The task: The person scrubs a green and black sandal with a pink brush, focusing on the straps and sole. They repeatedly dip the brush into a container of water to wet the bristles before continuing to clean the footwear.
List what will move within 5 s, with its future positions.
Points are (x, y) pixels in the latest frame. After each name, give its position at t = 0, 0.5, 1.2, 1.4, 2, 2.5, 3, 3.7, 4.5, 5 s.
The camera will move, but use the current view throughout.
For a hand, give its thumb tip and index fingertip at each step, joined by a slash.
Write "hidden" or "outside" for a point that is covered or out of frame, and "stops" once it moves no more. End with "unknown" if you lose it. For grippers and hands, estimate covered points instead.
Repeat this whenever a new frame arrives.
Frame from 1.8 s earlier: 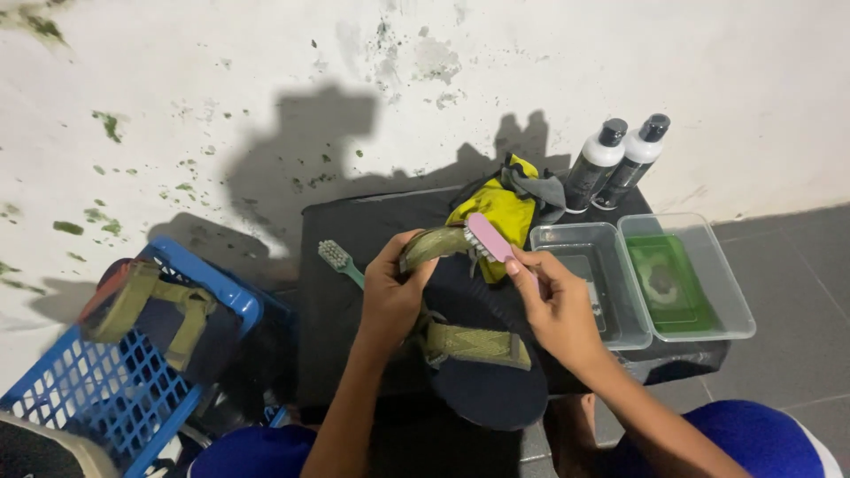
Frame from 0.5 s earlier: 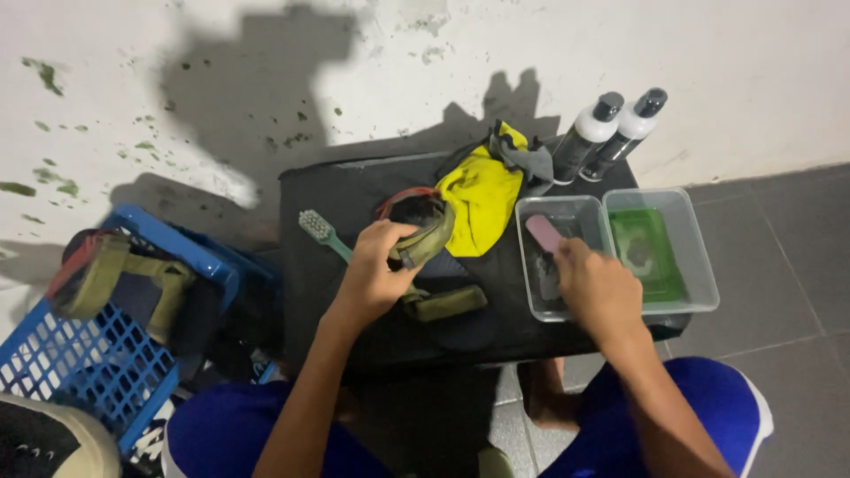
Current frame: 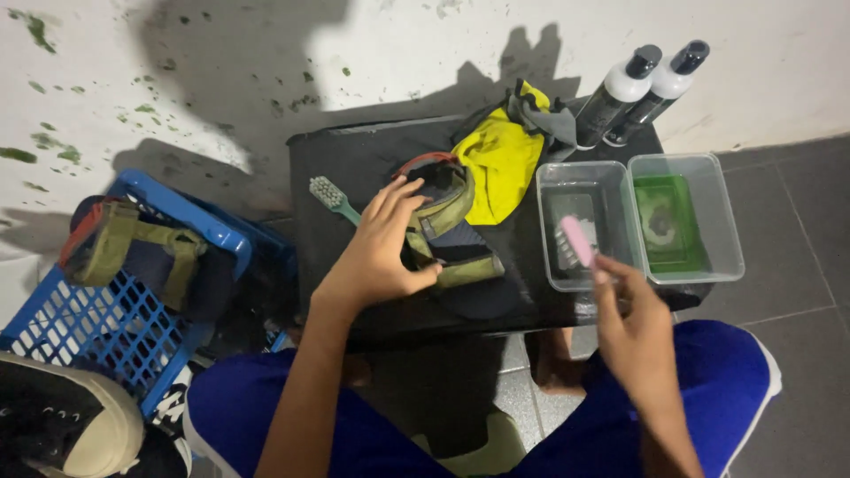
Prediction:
pink brush: (590, 260) (506, 313) (485, 318) (513, 306) (513, 306) (519, 319) (518, 323) (528, 311) (491, 327) (510, 320)
left hand: (434, 268)/(426, 201) (437, 229)/(426, 207) (435, 216)/(422, 209) (438, 213)/(423, 209) (440, 216)/(422, 201) stops
right hand: (600, 283)/(598, 263) (507, 326)/(513, 305) (487, 327)/(484, 314) (515, 320)/(517, 300) (515, 317)/(520, 294) (533, 344)/(528, 318) (524, 347)/(525, 322) (534, 331)/(535, 306) (495, 349)/(494, 322) (512, 340)/(517, 319)

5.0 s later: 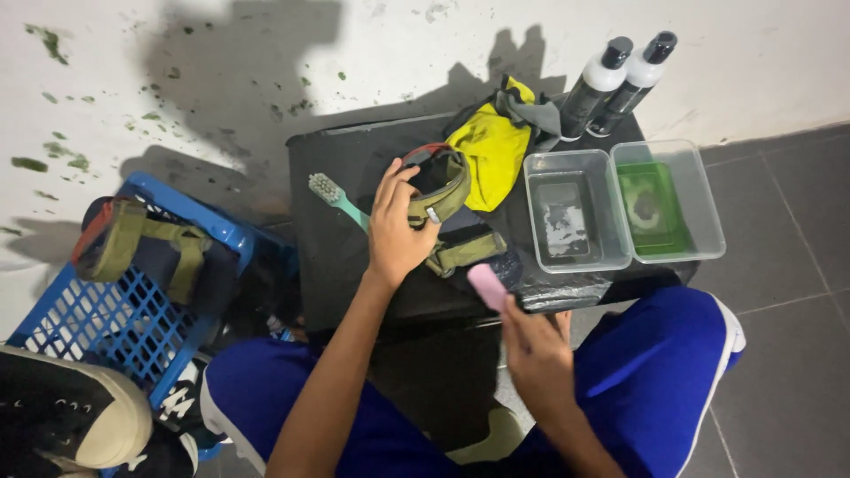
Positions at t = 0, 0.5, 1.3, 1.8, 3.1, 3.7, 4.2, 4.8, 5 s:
pink brush: (502, 303) (489, 307) (496, 302) (504, 302) (484, 301) (496, 300) (536, 299) (620, 250) (610, 247)
right hand: (504, 321)/(509, 301) (493, 325)/(494, 304) (501, 320)/(503, 297) (508, 315)/(508, 305) (489, 319)/(488, 298) (500, 319)/(499, 296) (540, 318)/(546, 297) (623, 265)/(627, 250) (610, 257)/(614, 248)

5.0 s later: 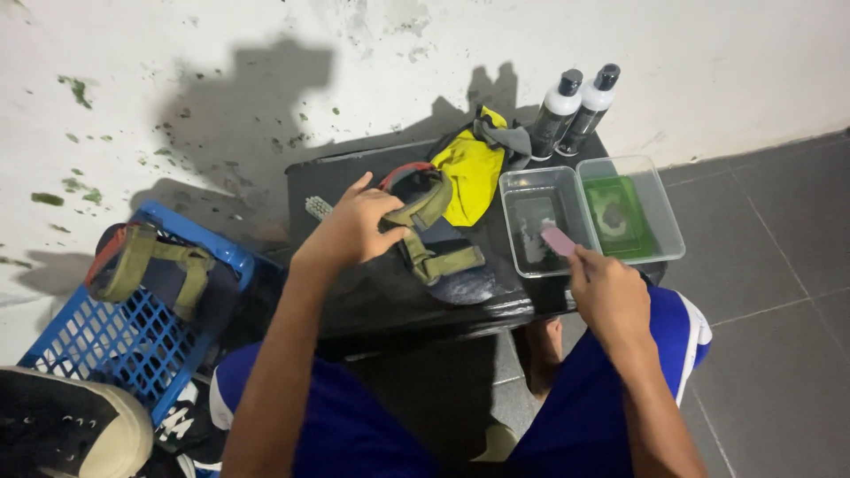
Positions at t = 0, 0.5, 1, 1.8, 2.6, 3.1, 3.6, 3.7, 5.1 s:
green and black sandal: (433, 235) (420, 200) (418, 234) (424, 236) (432, 240) stops
pink brush: (572, 254) (593, 248) (469, 290) (461, 278) (464, 283) (473, 276) (467, 290) (478, 277) (464, 291)
left hand: (406, 234)/(395, 214) (427, 229)/(401, 221) (425, 280)/(413, 277) (393, 278)/(401, 278) (394, 281)/(402, 285) (394, 277)/(404, 284) (392, 278)/(405, 280) (393, 279)/(406, 280) (394, 279)/(407, 287)
right hand: (573, 262)/(577, 255) (599, 259)/(604, 247) (472, 306)/(475, 286) (459, 284)/(460, 266) (465, 290)/(464, 278) (471, 288)/(475, 274) (466, 300)/(467, 290) (475, 292)/(476, 280) (456, 298)/(462, 298)

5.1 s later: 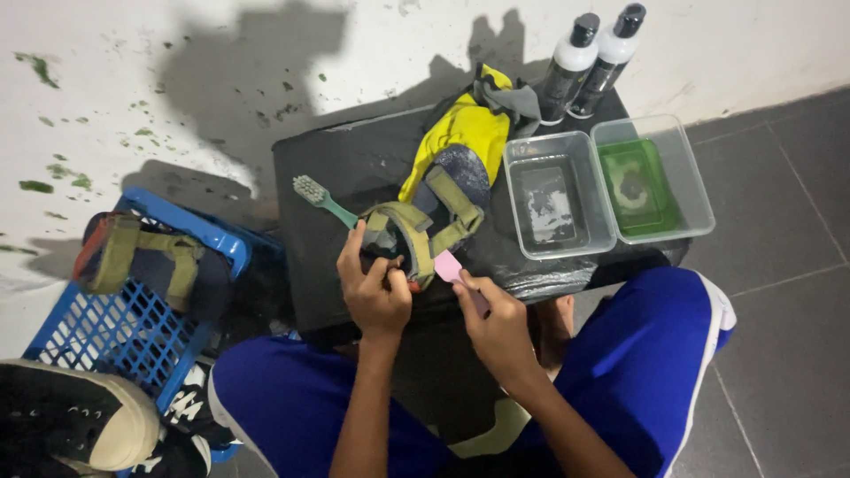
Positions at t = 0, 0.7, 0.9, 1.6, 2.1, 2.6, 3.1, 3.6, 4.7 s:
pink brush: (461, 280) (451, 242) (463, 266) (467, 257) (447, 240) (441, 234) (443, 235) (435, 229) (448, 248)
right hand: (453, 288)/(459, 287) (449, 253)/(454, 254) (461, 276)/(469, 272) (485, 278)/(474, 292) (468, 269)/(463, 302) (456, 260)/(454, 294) (460, 260)/(462, 296) (453, 259)/(457, 291) (463, 277)/(463, 312)

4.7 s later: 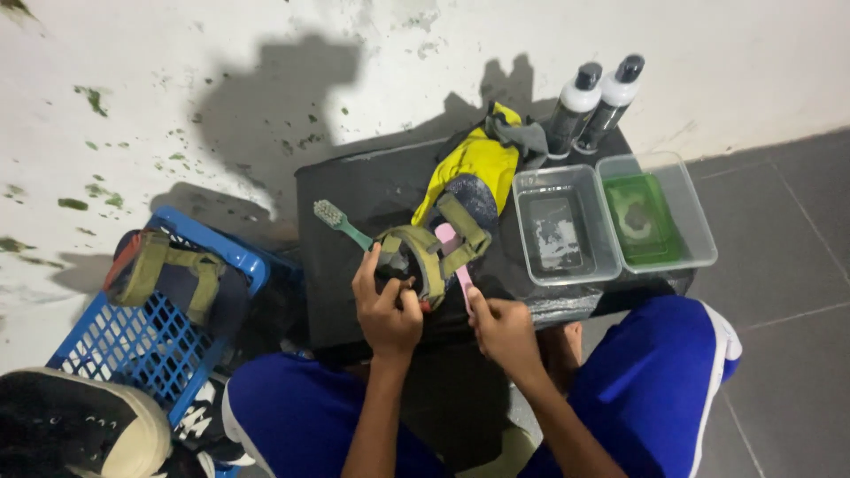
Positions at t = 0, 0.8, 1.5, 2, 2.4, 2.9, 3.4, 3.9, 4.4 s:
pink brush: (460, 267) (455, 258) (451, 260) (454, 264) (460, 244) (456, 259) (453, 255) (458, 247) (459, 262)
right hand: (473, 295)/(473, 330) (470, 280)/(470, 317) (459, 282)/(454, 318) (460, 283)/(451, 322) (462, 274)/(450, 308) (462, 283)/(455, 319) (460, 281)/(455, 319) (460, 279)/(453, 312) (464, 286)/(453, 321)

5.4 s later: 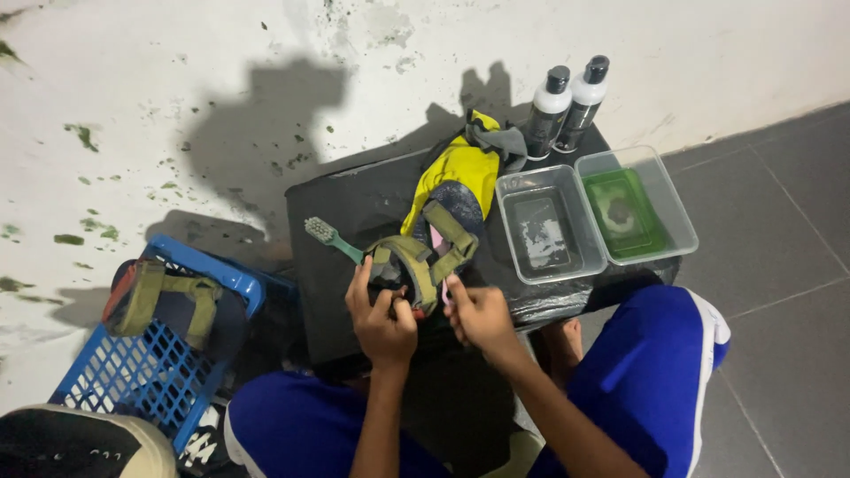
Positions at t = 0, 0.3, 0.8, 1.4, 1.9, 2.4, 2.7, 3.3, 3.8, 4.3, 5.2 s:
green and black sandal: (424, 250) (428, 251) (428, 252) (428, 253) (428, 251) (436, 251) (433, 253) (426, 242) (411, 245) stops
pink brush: (444, 263) (447, 278) (444, 276) (448, 269) (454, 276) (493, 305) (537, 293) (554, 268) (508, 330) (486, 330) (453, 283)
left hand: (391, 299)/(403, 302) (399, 304)/(405, 301) (394, 301)/(402, 312) (394, 303)/(402, 314) (400, 300)/(403, 303) (402, 289)/(393, 289) (404, 262)/(406, 233) (398, 244)/(392, 241) (461, 281)/(435, 256) (446, 292)/(436, 290) (444, 300)/(435, 291)
right hand: (452, 280)/(450, 318) (456, 304)/(456, 343) (454, 303)/(453, 341) (459, 292)/(461, 326) (469, 297)/(477, 338) (517, 343)/(516, 370) (556, 331)/(550, 366) (566, 286)/(558, 315) (533, 365)/(538, 395) (512, 359)/(521, 387) (464, 291)/(477, 324)

